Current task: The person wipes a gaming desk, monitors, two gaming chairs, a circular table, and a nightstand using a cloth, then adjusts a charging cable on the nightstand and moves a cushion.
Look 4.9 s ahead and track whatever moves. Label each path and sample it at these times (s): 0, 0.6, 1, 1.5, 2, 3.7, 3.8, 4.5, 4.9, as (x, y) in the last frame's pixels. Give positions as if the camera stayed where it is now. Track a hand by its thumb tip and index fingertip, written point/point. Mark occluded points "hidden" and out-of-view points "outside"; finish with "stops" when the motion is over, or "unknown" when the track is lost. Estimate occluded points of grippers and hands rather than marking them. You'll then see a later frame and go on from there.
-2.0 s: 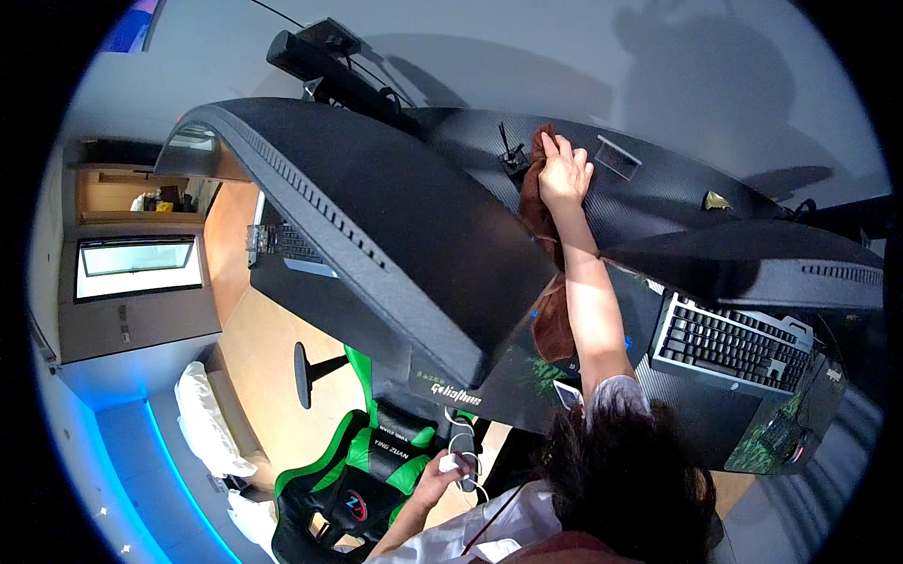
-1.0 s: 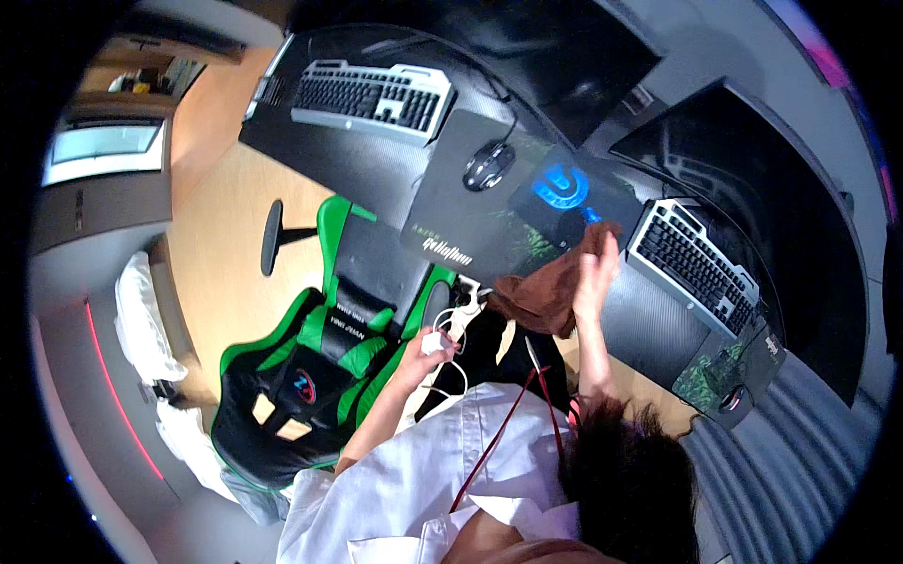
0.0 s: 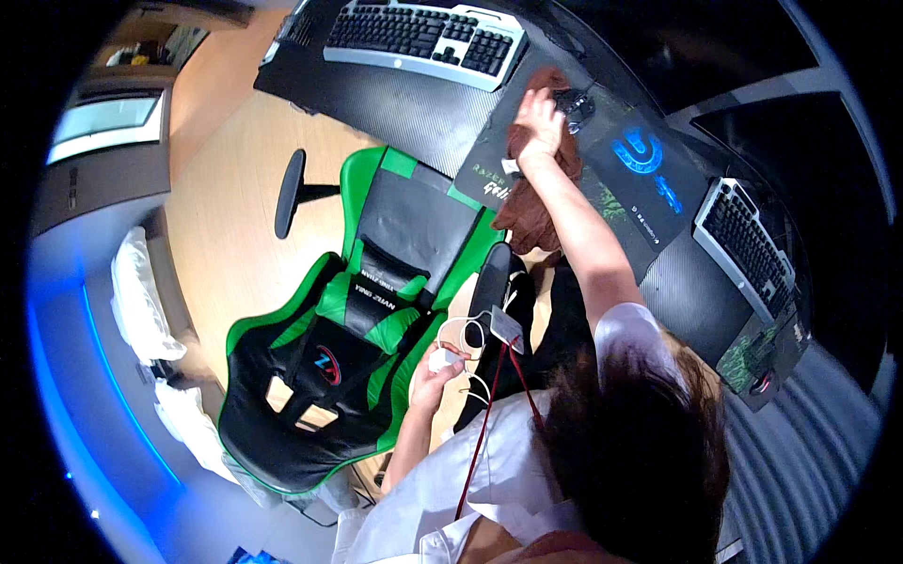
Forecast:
brown cloth: (539, 176) (567, 252) (676, 344) (656, 294) (556, 333) (608, 426) (602, 422) (520, 470) (522, 471)
white charger with cable: (443, 361) (467, 368) (501, 395) (474, 424) (397, 445) (442, 419) (447, 422) (475, 425) (464, 403)
red and black gaming chair: hidden (689, 523) (689, 523) (689, 523) (689, 523) (689, 523) (689, 523) (621, 467) (624, 466)
left hand: (460, 368)/(453, 352) (479, 374)/(476, 358) (512, 402)/(508, 386) (488, 429)/(486, 414) (386, 436)/(392, 434) (451, 423)/(448, 409) (455, 425)/(452, 411) (485, 434)/(478, 420) (475, 411)/(469, 396)
right hand: (525, 116)/(530, 92) (606, 248)/(598, 223) (685, 348)/(691, 339) (672, 308)/(677, 292) (597, 331)/(576, 308) (592, 415)/(597, 412) (582, 412)/(587, 409) (548, 482)/(538, 480) (548, 486)/(541, 475)

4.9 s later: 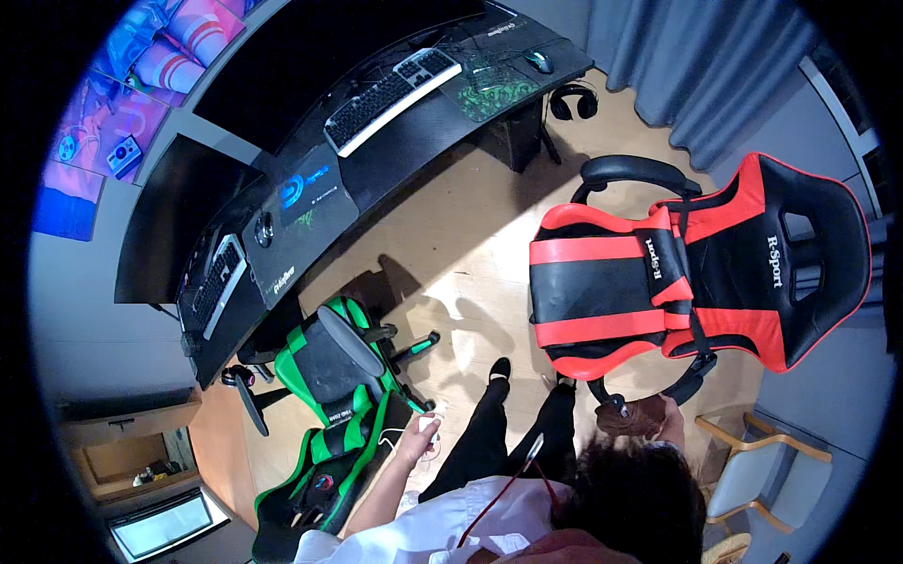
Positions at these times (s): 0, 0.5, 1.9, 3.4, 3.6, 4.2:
brown cloth: (631, 416) (563, 390) outside outside (724, 559) outside
white charger with cable: (427, 424) (427, 406) (689, 546) (731, 541) (750, 525) (741, 527)
red and black gaming chair: (677, 275) (680, 293) (777, 472) hidden hidden hidden
white remote control: hidden hidden outside outside (753, 556) (741, 558)
left hand: (438, 419)/(435, 417) (434, 391)/(434, 401) (688, 554)/(688, 548) (714, 555)/(723, 548) (741, 534)/(749, 525) (726, 542)/(734, 536)
right hand: (669, 390)/(655, 394) (604, 369)/(588, 370) outside/(675, 561) outside (721, 556)/(725, 561) outside

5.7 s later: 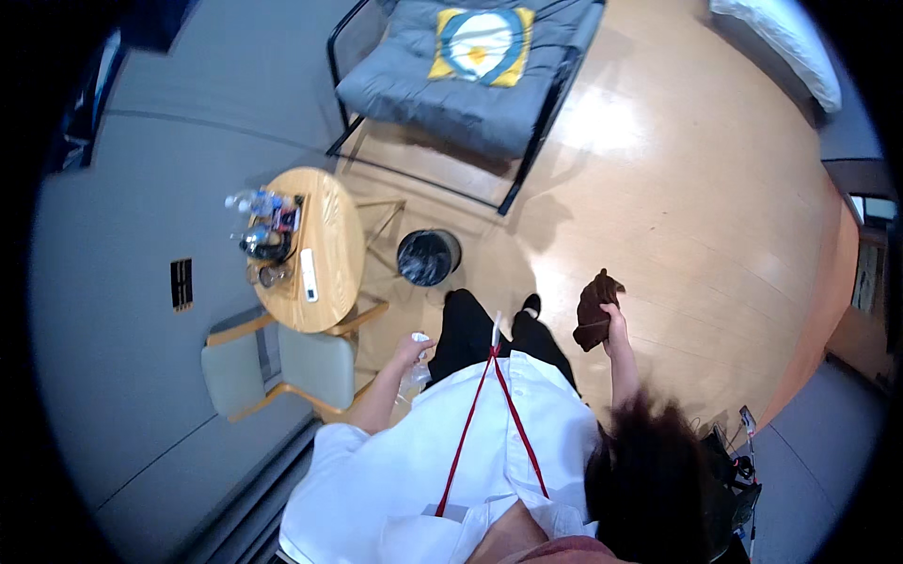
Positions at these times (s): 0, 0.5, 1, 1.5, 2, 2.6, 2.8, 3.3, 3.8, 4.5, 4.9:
brown cloth: (595, 310) (686, 265) (760, 139) outside hidden hidden hidden hidden outside hidden hidden
white charger with cable: (419, 340) (590, 124) outside outside hidden hidden hidden hidden outside hidden hidden
left hand: (436, 343)/(426, 336) (610, 132)/(594, 123) outside outside unknown
right hand: (602, 305)/(596, 298) (700, 263)/(692, 263) (770, 136)/(761, 132) outside unknown

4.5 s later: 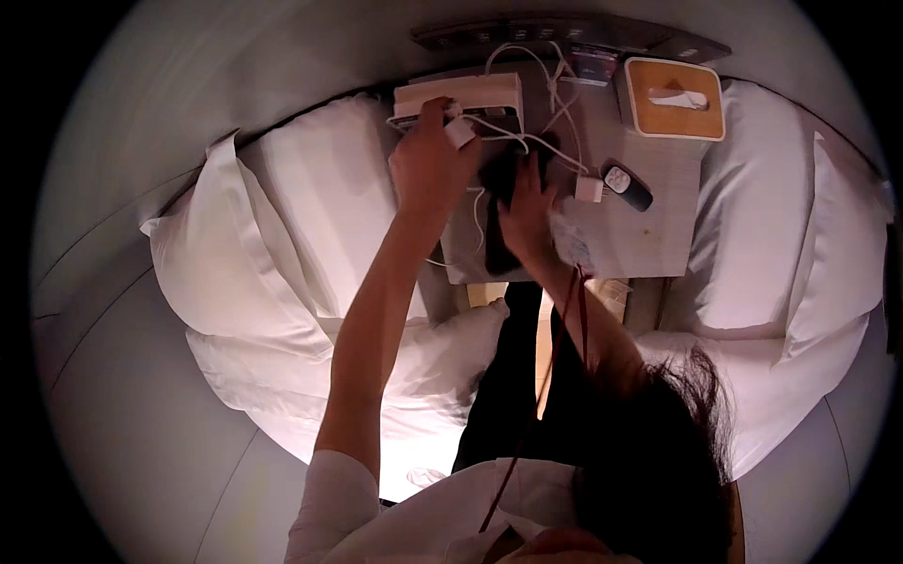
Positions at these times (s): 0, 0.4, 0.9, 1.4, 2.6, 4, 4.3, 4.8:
brown cloth: (511, 183) (480, 187) (595, 299) (636, 226) (669, 230) (643, 198) (622, 207) (623, 226)
white charger with cable: (459, 133) (441, 140) (527, 235) (537, 208) (570, 192) (518, 242) (517, 281) (528, 368)
white box with sign card: (463, 104) (440, 100) (462, 109) stops
white charger with multi-head cable: (588, 189) (588, 189) (588, 189) (513, 190) (493, 188) stops
small black remote: (626, 186) (626, 186) (626, 186) (554, 215) hidden (544, 212) stops
tissue box with wooden lid: (673, 99) (673, 99) (673, 99) (673, 99) (623, 148) (630, 117) stops
left hand: (470, 135)/(444, 106) (458, 135)/(428, 111) (546, 222)/(539, 190) (542, 226)/(568, 199) (579, 199)/(574, 152) (538, 246)/(503, 220) (535, 285)/(520, 268) (539, 372)/(533, 358)
right hand: (499, 195)/(518, 156) (465, 206)/(461, 172) (609, 309)/(606, 301) (642, 238)/(642, 205) (687, 214)/(683, 167) (617, 221)/(640, 182) (602, 240)/(610, 198) (576, 354)/(572, 344)

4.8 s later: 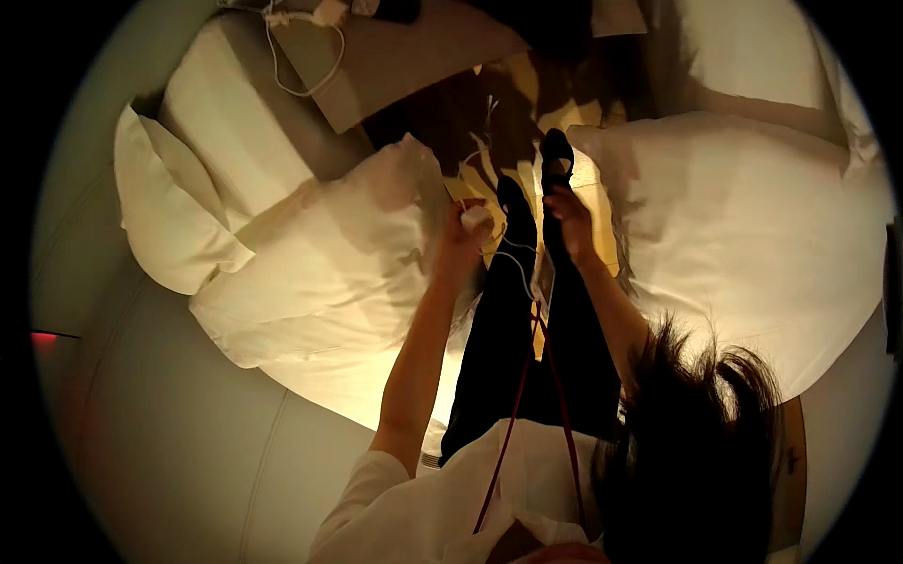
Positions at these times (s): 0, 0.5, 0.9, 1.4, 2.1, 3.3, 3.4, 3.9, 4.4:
white charger with cable: (474, 219) (535, 265) (534, 279) (502, 278) (303, 236) (353, 444) (315, 440) (420, 332) (489, 300)
clear plastic box: hidden (603, 140) (540, 183) (399, 71) (392, 43) stops
left hand: (490, 221)/(480, 206) (544, 267)/(535, 254) (542, 278)/(530, 267) (515, 286)/(497, 268) (255, 217)/(279, 188) (426, 533)/(403, 466) (391, 526)/(345, 436) (492, 383)/(425, 290) (563, 325)/(544, 244)
right hand: (559, 204)/(552, 194) (625, 181)/(635, 173) (543, 189)/(559, 164) (418, 96)/(437, 18) (440, 310)/(440, 300) (447, 420)/(488, 423) (436, 429)/(463, 433) (505, 363)/(494, 318) (625, 185)/(470, 81)

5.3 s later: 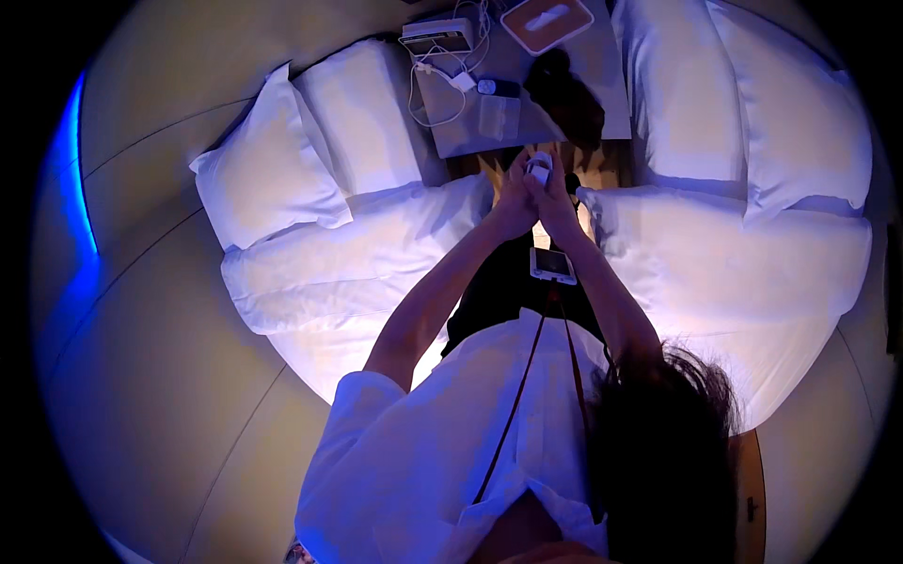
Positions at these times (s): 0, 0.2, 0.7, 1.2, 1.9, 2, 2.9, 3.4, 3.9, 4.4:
brown cloth: (567, 99) (567, 99) (567, 99) (567, 99) (567, 99) (567, 99) (567, 99) (567, 99) (567, 99) (549, 84)
white charger with cable: (539, 169) (542, 166) (507, 117) (499, 112) (502, 113) (501, 113) (496, 113) (541, 101) (593, 47) (593, 47)
clear plastic box: (498, 117) (498, 117) (494, 118) (494, 115) (497, 117) (495, 116) (494, 115) (541, 103) (593, 47) (593, 47)
left hand: (543, 197)/(529, 150) (534, 192)/(520, 141) (492, 140)/(474, 115) (492, 145)/(480, 121) (496, 135)/(479, 120) (495, 135)/(476, 119) (504, 129)/(471, 108) (524, 113)/(514, 89) (522, 44)/(514, 27) (493, 97)/(492, 76)
right hand: (525, 174)/(548, 149) (539, 163)/(545, 152) (501, 122)/(519, 105) (490, 124)/(515, 102) (503, 134)/(503, 122) (505, 137)/(504, 127) (511, 124)/(514, 122) (557, 116)/(561, 108) (606, 66)/(609, 65) (546, 96)/(538, 66)

